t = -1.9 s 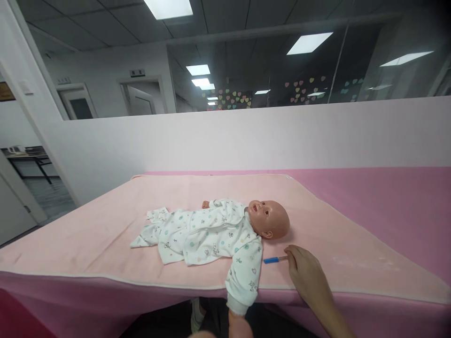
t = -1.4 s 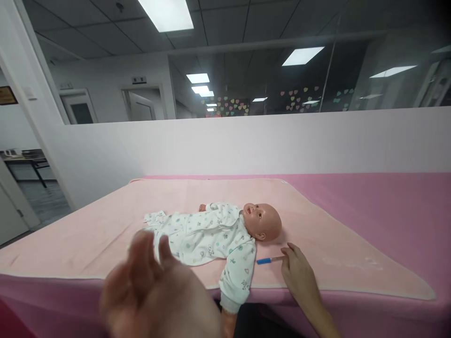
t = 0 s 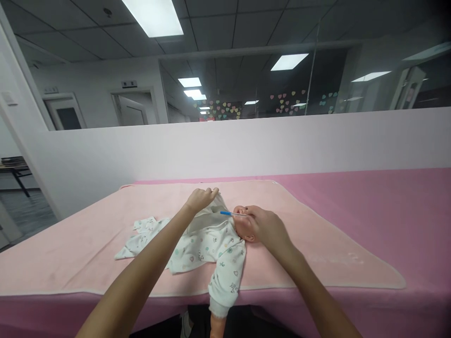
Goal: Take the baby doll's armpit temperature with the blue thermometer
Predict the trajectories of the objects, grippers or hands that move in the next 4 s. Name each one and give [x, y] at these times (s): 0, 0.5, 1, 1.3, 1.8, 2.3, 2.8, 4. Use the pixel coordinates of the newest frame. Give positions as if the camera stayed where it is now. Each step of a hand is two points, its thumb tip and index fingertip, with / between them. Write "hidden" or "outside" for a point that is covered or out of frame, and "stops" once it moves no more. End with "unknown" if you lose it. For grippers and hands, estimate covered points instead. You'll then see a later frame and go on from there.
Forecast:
left hand: [210, 195]/[214, 195] [211, 199]/[217, 200] [182, 201]/[187, 201] [174, 246]/[176, 242] [215, 205]/[213, 212] [213, 207]/[207, 217] stops
right hand: [252, 216]/[248, 220] [218, 206]/[216, 206] [225, 203]/[226, 207] [234, 224]/[234, 231] [252, 203]/[246, 208] [260, 199]/[256, 201] [255, 204]/[248, 206] [255, 203]/[249, 205]

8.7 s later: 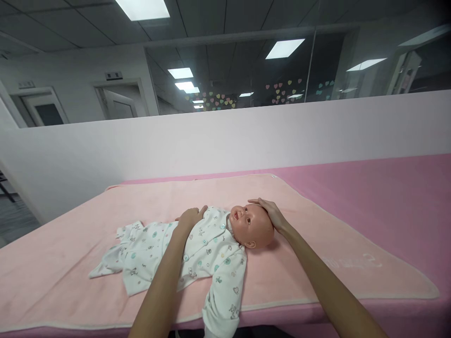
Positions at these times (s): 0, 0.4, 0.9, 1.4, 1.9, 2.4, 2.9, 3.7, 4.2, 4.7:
right hand: [259, 197]/[249, 201] [257, 200]/[249, 205] [260, 200]/[251, 202] [263, 198]/[254, 201] [258, 201]/[250, 206] [257, 203]/[249, 206] [257, 203]/[248, 207] [258, 202]/[251, 205] [263, 203]/[257, 207] [256, 202]/[254, 211]

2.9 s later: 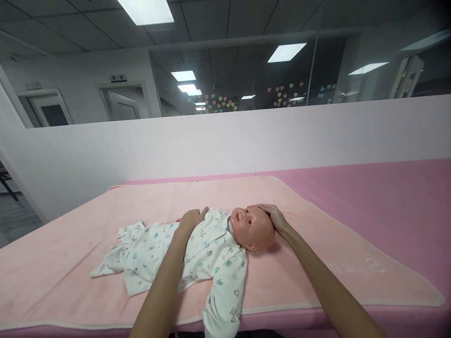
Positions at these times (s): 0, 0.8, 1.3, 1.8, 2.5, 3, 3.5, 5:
left hand: [208, 208]/[202, 220] [207, 208]/[202, 219] [208, 208]/[202, 220] [208, 208]/[202, 219] [214, 212]/[216, 209] unknown
right hand: [258, 205]/[250, 209] [259, 204]/[252, 207] [264, 205]/[258, 209] [258, 204]/[255, 213] [257, 204]/[253, 212] [252, 203]/[247, 204] [224, 211]/[221, 216] [222, 235]/[217, 230]

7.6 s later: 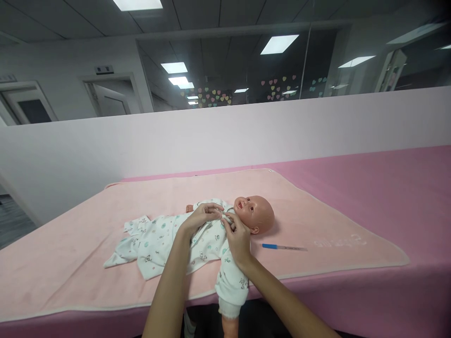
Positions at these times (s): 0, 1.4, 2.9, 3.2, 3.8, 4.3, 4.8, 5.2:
white patterned baby onesie: [199, 240] [198, 242] [199, 241] [199, 242] [196, 243] [192, 249] stops
left hand: [223, 217]/[225, 209] [221, 217]/[226, 209] [222, 215]/[225, 207] [222, 215]/[225, 206] [217, 209]/[219, 206] [208, 231]/[210, 224] [205, 224]/[207, 221] [203, 225]/[208, 220]
right hand: [225, 220]/[224, 215] [226, 220]/[222, 216] [226, 219]/[222, 214] [227, 219]/[222, 214] [220, 221]/[210, 213] [215, 227]/[209, 230] [212, 228]/[209, 225] [211, 223]/[206, 223]

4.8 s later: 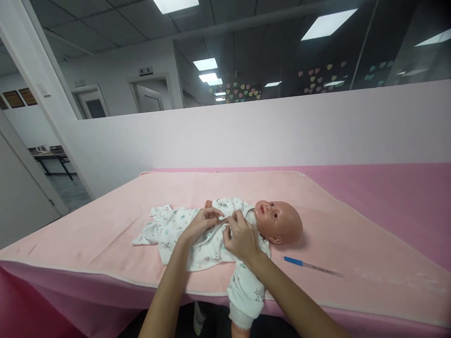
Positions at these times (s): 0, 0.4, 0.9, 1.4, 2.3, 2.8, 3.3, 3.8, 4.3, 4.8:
left hand: [222, 221]/[224, 218] [220, 222]/[226, 217] [225, 227]/[226, 222] [225, 226]/[226, 217] [199, 231]/[204, 230] [194, 230]/[206, 223] [202, 234]/[207, 227] [205, 235]/[208, 230] stops
right hand: [230, 226]/[226, 223] [228, 221]/[223, 221] [229, 220]/[224, 221] [230, 220]/[225, 220] [228, 226]/[220, 225] [208, 231]/[207, 227] [209, 230]/[207, 231] stops

